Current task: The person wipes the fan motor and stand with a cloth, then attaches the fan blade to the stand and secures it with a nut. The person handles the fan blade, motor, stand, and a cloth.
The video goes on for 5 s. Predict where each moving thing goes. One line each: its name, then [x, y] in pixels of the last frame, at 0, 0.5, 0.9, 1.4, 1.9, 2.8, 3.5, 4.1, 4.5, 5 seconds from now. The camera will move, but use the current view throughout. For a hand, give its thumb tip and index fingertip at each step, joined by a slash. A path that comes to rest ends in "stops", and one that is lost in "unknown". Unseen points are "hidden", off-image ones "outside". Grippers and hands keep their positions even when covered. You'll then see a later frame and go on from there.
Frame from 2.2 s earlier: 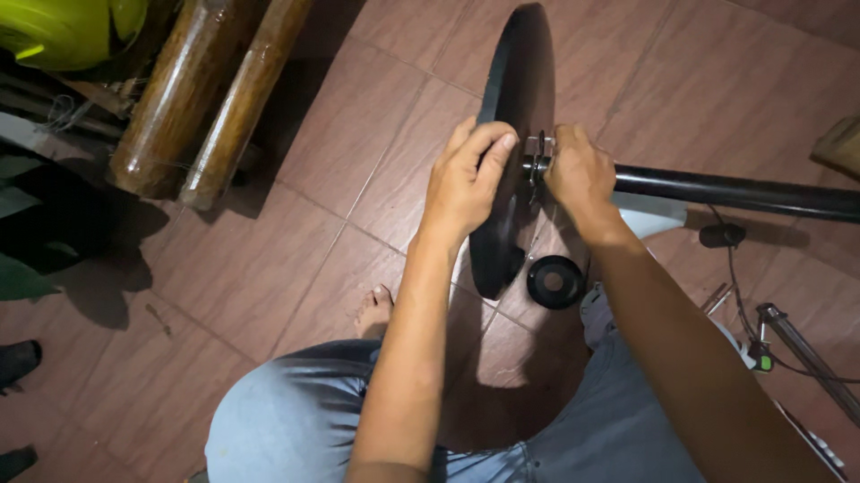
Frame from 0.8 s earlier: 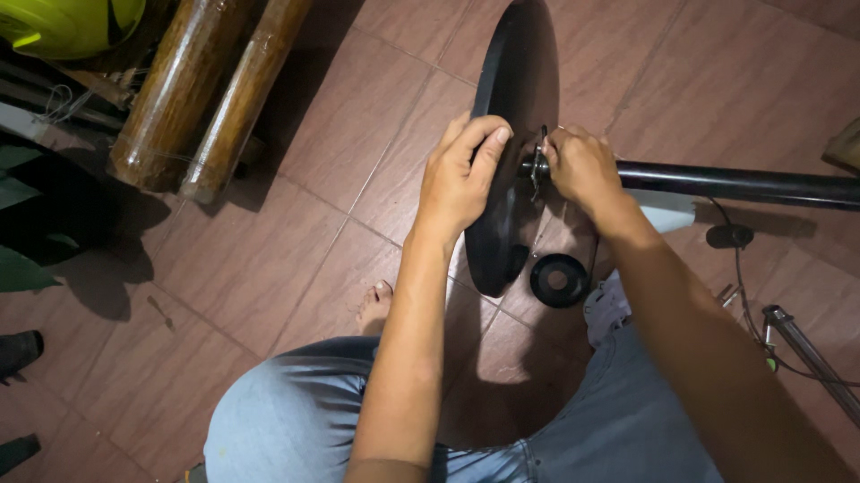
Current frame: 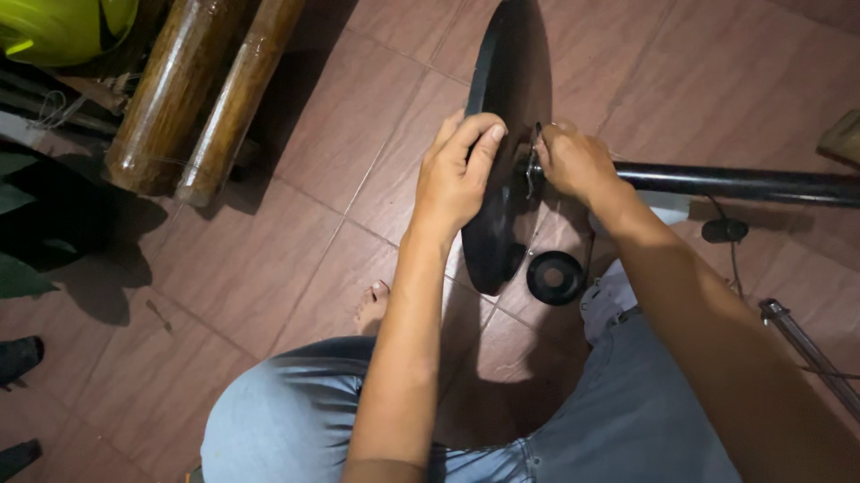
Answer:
right hand: [538, 143]/[545, 141] [546, 148]/[548, 149] [543, 143]/[547, 146] [538, 139]/[544, 139] [535, 145]/[547, 145] [543, 150]/[548, 140] [536, 146]/[548, 141] [535, 152]/[552, 148] [538, 150]/[546, 141] [551, 172]/[548, 181]

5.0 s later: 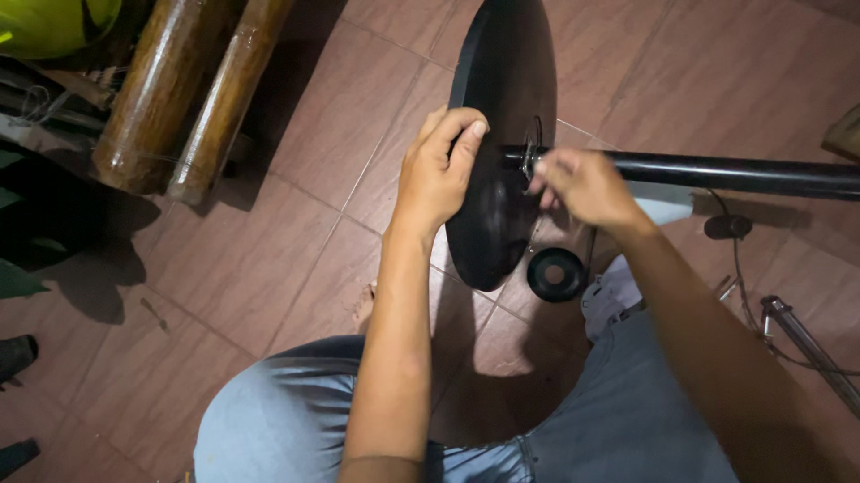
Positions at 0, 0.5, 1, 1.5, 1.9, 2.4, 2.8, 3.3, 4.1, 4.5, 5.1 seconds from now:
black fan stand with round base: [504, 138] [508, 140] [509, 143] [507, 142] [502, 143] [500, 144] [501, 142] [497, 140] [493, 141] [472, 144] [434, 169]
small silver screw: hidden hidden hidden hidden hidden hidden [552, 128] [532, 136] [527, 136] [512, 137] [505, 211]
left hand: [478, 127]/[477, 121] [488, 125]/[486, 117] [491, 124]/[490, 119] [480, 127]/[481, 121] [482, 130]/[481, 124] [474, 124]/[476, 120] [482, 129]/[483, 121] [481, 127]/[480, 120] [472, 129]/[473, 121] [436, 132]/[438, 130] [358, 166]/[364, 171]
right hand: [545, 169]/[543, 178] [532, 182]/[532, 183] [590, 139]/[576, 154] [589, 131]/[579, 147] [588, 131]/[574, 145] [557, 188]/[547, 193] [554, 137]/[559, 124] [541, 131]/[541, 127] [532, 134]/[534, 131] [517, 134]/[522, 135] [509, 209]/[510, 212]

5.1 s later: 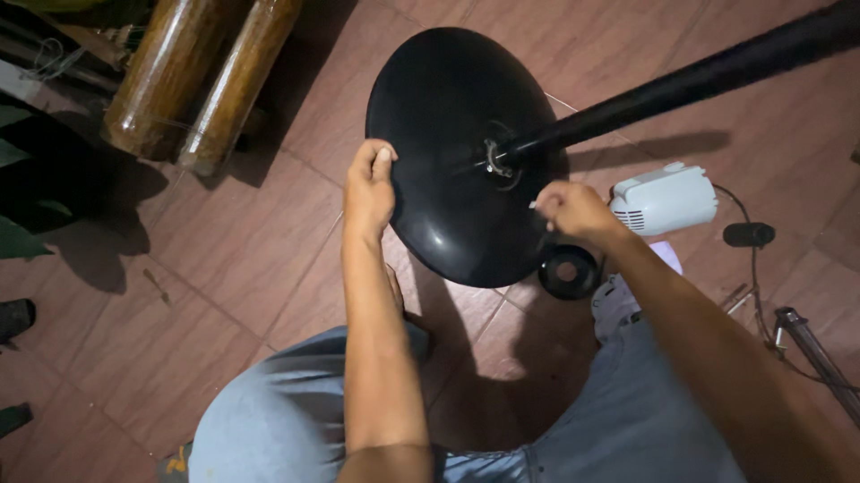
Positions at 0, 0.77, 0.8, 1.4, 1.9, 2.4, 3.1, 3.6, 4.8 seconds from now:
black fan stand with round base: [468, 157] [475, 150] [476, 150] [479, 148] [476, 150] [474, 150] [475, 148] [476, 146] [491, 149]
small silver screw: [533, 205] [521, 172] [520, 172] [512, 166] [507, 153] [501, 139] [500, 139] [503, 136] hidden
left hand: [388, 147]/[394, 153] [390, 149]/[398, 159] [390, 149]/[397, 159] [394, 151]/[401, 162] [394, 149]/[400, 157] [396, 148]/[402, 156] [396, 146]/[403, 155] [398, 142]/[403, 152] [438, 128]/[442, 136]
right hand: [539, 204]/[539, 207] [523, 170]/[522, 172] [522, 170]/[520, 172] [515, 164]/[515, 158] [507, 170]/[509, 164] [518, 129]/[504, 132] [510, 134]/[502, 137] [509, 131]/[505, 136] [535, 166]/[523, 124]

